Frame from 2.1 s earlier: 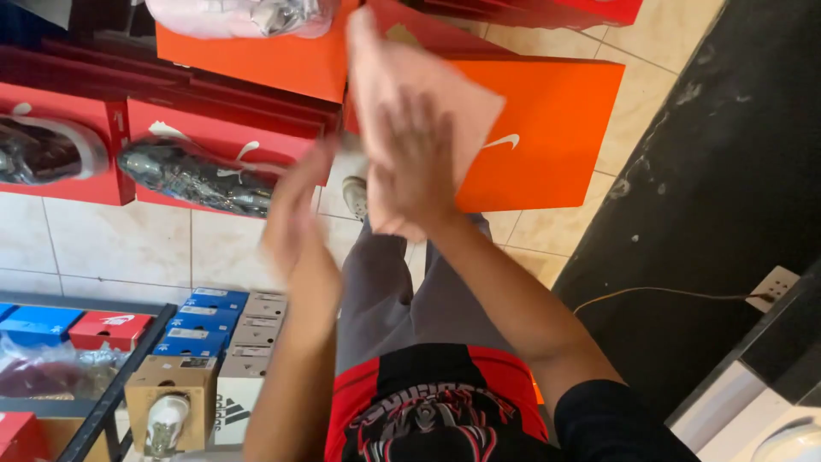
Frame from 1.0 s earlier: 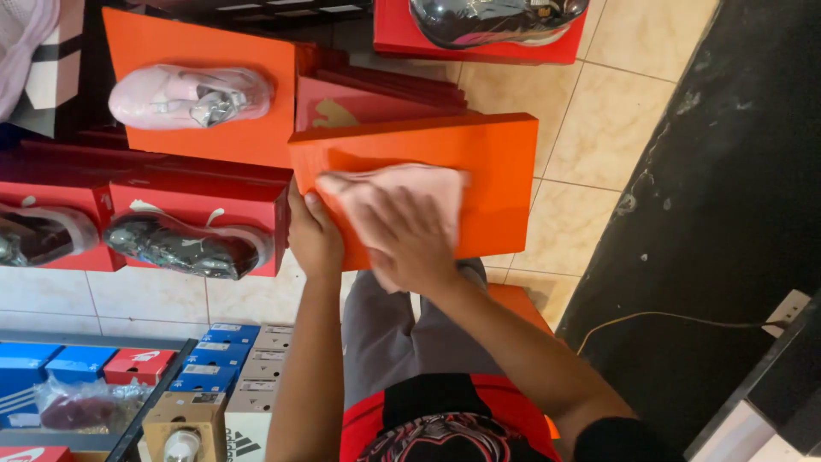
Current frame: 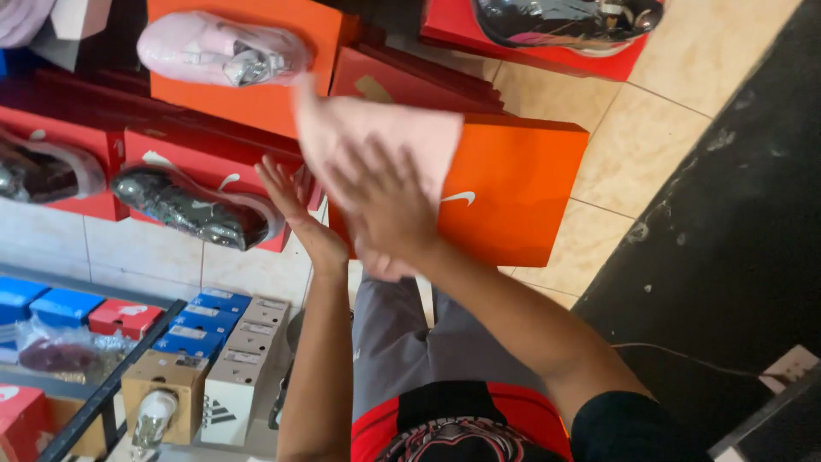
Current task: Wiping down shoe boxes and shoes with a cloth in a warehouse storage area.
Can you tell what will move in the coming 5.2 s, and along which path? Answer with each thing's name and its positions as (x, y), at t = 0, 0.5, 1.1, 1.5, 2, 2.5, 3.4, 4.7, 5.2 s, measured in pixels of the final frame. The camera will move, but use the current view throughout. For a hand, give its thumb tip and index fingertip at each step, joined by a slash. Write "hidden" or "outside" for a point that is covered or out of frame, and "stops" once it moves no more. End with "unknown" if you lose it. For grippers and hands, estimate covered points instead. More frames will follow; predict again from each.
pink cloth: (378, 160) (418, 153) (539, 146) (556, 195) (519, 282) (528, 240) (589, 226) (446, 283) (282, 246)
orange Nike shoe box: (455, 193) (448, 194) (440, 183) (452, 185) (448, 188) (450, 189) (467, 181) (456, 178) (456, 178)
left hand: (288, 221)/(260, 164) (352, 169)/(322, 155) (347, 163)/(327, 157) (351, 161)/(327, 148) (365, 160)/(335, 140) (368, 160)/(329, 139) (382, 164)/(329, 151) (338, 248)/(291, 189) (298, 254)/(275, 227)
right hand: (348, 206)/(333, 165) (370, 139)/(382, 101) (530, 144)/(540, 95) (482, 216)/(516, 175) (525, 234)/(537, 209) (543, 187)/(547, 163) (568, 223)/(565, 200) (452, 287)/(442, 266) (467, 193)/(478, 127)

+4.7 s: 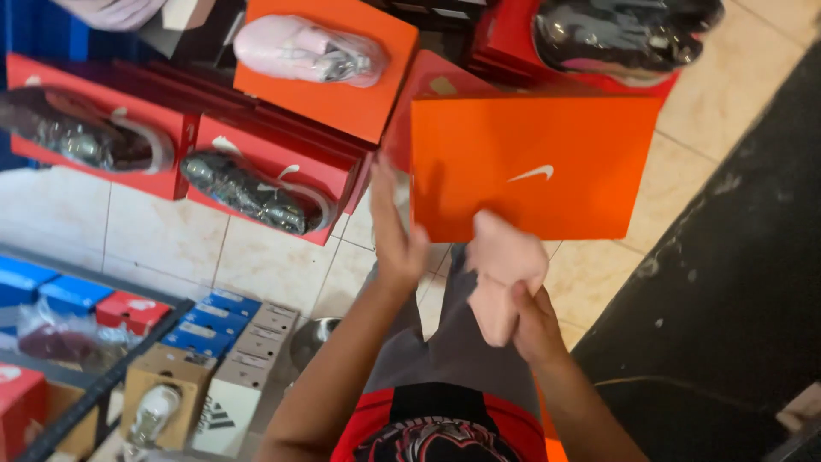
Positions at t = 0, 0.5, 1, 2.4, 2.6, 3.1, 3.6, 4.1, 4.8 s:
pink cloth: (504, 272) (357, 221) (422, 134) (536, 76) (576, 80) (586, 101) (468, 85) (421, 82) (456, 78)
orange Nike shoe box: (529, 168) (529, 168) (535, 157) (535, 152) (534, 153) (519, 163) (521, 161) (514, 166) (516, 166)
left hand: (428, 216)/(386, 161) (373, 228)/(350, 203) (424, 117)/(421, 115) (616, 57)/(566, 102) (627, 74)/(587, 102) (642, 99)/(613, 107) (511, 87)/(499, 90) (483, 77)/(449, 94) (525, 63)/(503, 83)
right hand: (513, 275)/(498, 258) (534, 186)/(554, 125) (543, 174)/(577, 109) (587, 159)/(650, 108) (594, 161)/(653, 116) (582, 168)/(632, 124) (578, 172)/(632, 120) (570, 171)/(630, 117) (573, 168)/(636, 113)

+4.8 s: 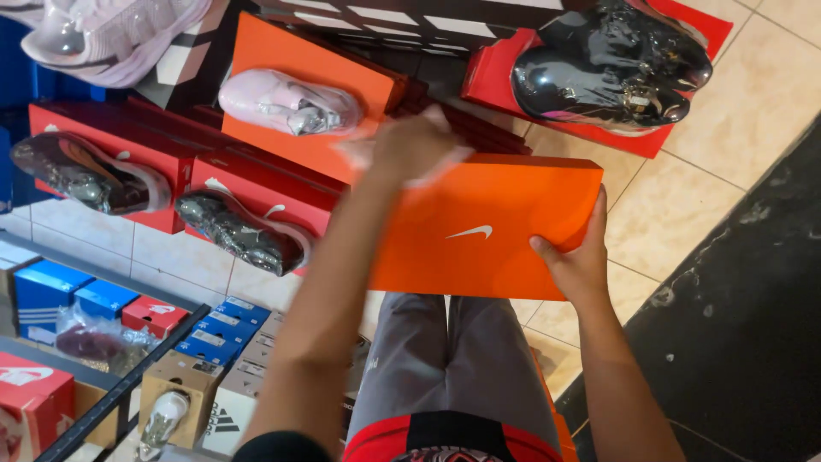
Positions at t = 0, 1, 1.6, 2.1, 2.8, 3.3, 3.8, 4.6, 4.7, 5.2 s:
pink cloth: (408, 148) (282, 392) (384, 438) (474, 340) (403, 332) (438, 350) (411, 452) (486, 382) (508, 363) (502, 381)
orange Nike shoe box: (475, 227) (456, 327) (444, 352) (453, 314) (456, 301) (458, 296) (459, 301) (456, 299) (455, 294) (443, 317)
white tissue paper: hidden (460, 363) (447, 306) (444, 251) stops
left hand: (470, 139)/(460, 148) (240, 410)/(266, 396) (338, 424)/(364, 422) (351, 365)/(345, 328) (340, 367)/(345, 333) (345, 356)/(348, 325) (348, 360)/(350, 328) (340, 357)/(344, 327) (345, 352)/(348, 323) (335, 373)/(340, 340)
right hand: (531, 234)/(597, 181) (629, 423)/(595, 373) (437, 374)/(448, 332) (457, 351)/(474, 295) (379, 375)/(359, 332) (418, 382)/(400, 358) outside (442, 399)/(433, 345) (456, 400)/(464, 327) (446, 425)/(450, 344)

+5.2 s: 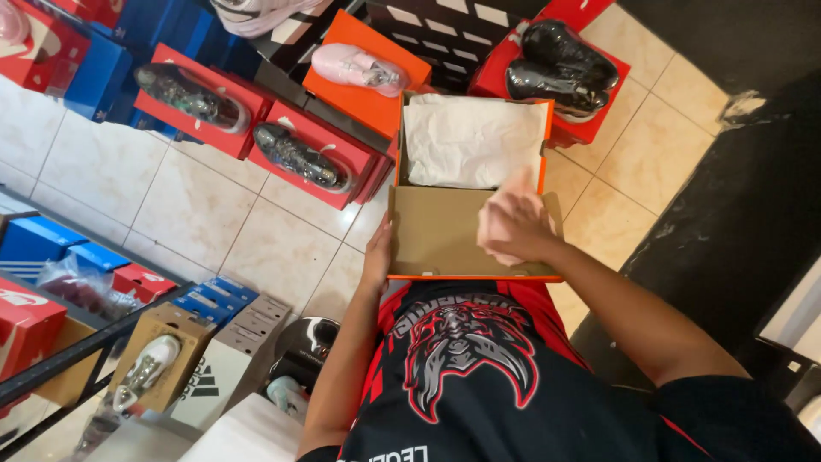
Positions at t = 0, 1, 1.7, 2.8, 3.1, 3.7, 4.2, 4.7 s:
pink cloth: (511, 221) (467, 224) (518, 222) (509, 187) (632, 151) (546, 191) (541, 357) (445, 458)
orange Nike shoe box: (471, 187) (476, 186) (472, 186) (476, 175) (480, 139) (478, 147) (533, 244) (519, 360)
left hand: (392, 223)/(393, 210) (390, 218)/(393, 208) (390, 220)/(394, 209) (388, 187)/(394, 194) (396, 131)/(401, 154) (422, 121)/(402, 125) (508, 199)/(497, 163) (527, 299)/(540, 278)
right hand: (472, 249)/(473, 208) (448, 256)/(438, 218) (472, 253)/(474, 205) (549, 198)/(540, 177) (653, 128)/(633, 124) (540, 173)/(533, 165) (558, 353)/(557, 341) outside/(477, 434)

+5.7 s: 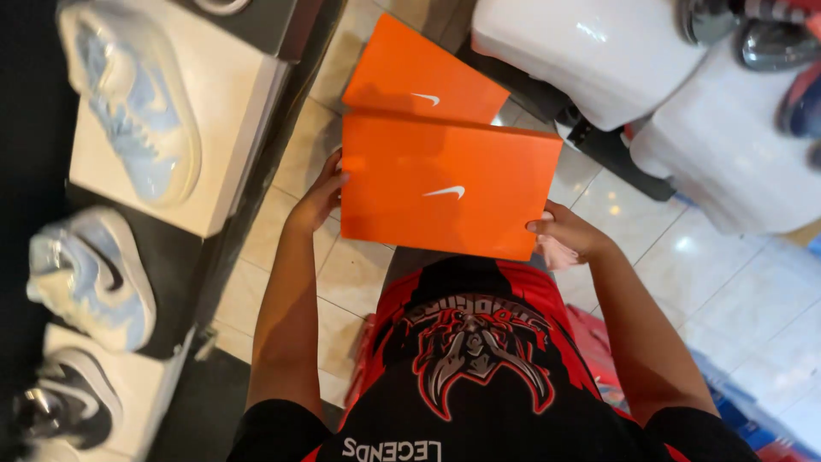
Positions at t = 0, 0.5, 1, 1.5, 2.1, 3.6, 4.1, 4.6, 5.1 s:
pink cloth: (555, 249) (528, 259) (480, 219) (468, 185) (448, 206) (492, 134) (480, 136) (488, 133) (494, 134)
orange Nike shoe box: (446, 187) (437, 186) (413, 130) (409, 86) (425, 90) (420, 91) (401, 92) (405, 93) (413, 91)
left hand: (357, 171)/(350, 148) (374, 137)/(362, 126) (370, 64)/(351, 63) (351, 26)/(338, 28) (375, 20)/(367, 36) (374, 1)/(371, 26) (333, 10)/(335, 31) (318, 15)/(322, 35) (319, 10)/(324, 29)
right hand: (526, 229)/(516, 205) (506, 233)/(500, 214) (463, 192)/(467, 175) (467, 153)/(482, 145) (451, 179)/(468, 167) (496, 128)/(496, 116) (484, 126)/(485, 120) (492, 122)/(492, 117) (496, 123)/(499, 117)

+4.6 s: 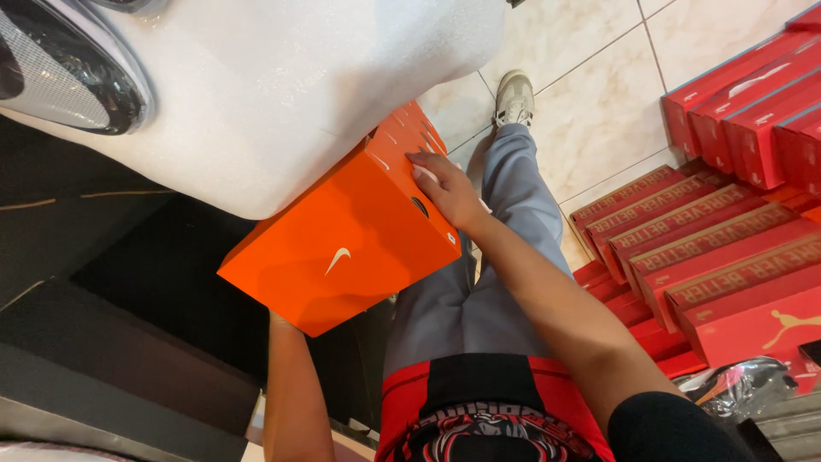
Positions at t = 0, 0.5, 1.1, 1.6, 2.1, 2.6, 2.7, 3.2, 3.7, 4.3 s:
pink cloth: (425, 177) (430, 173) (476, 220) (695, 400) outside outside outside outside outside hidden
orange Nike shoe box: (339, 248) (338, 244) (334, 248) (347, 264) stops
left hand: (240, 300)/(264, 280) (234, 307)/(258, 285) (219, 308)/(244, 279) (342, 301)/(318, 273) (779, 288)/(804, 267) outside outside outside outside unknown
right hand: (412, 171)/(408, 157) (416, 169)/(411, 153) (459, 185)/(452, 169) (802, 394)/(736, 359) outside outside outside outside outside unknown

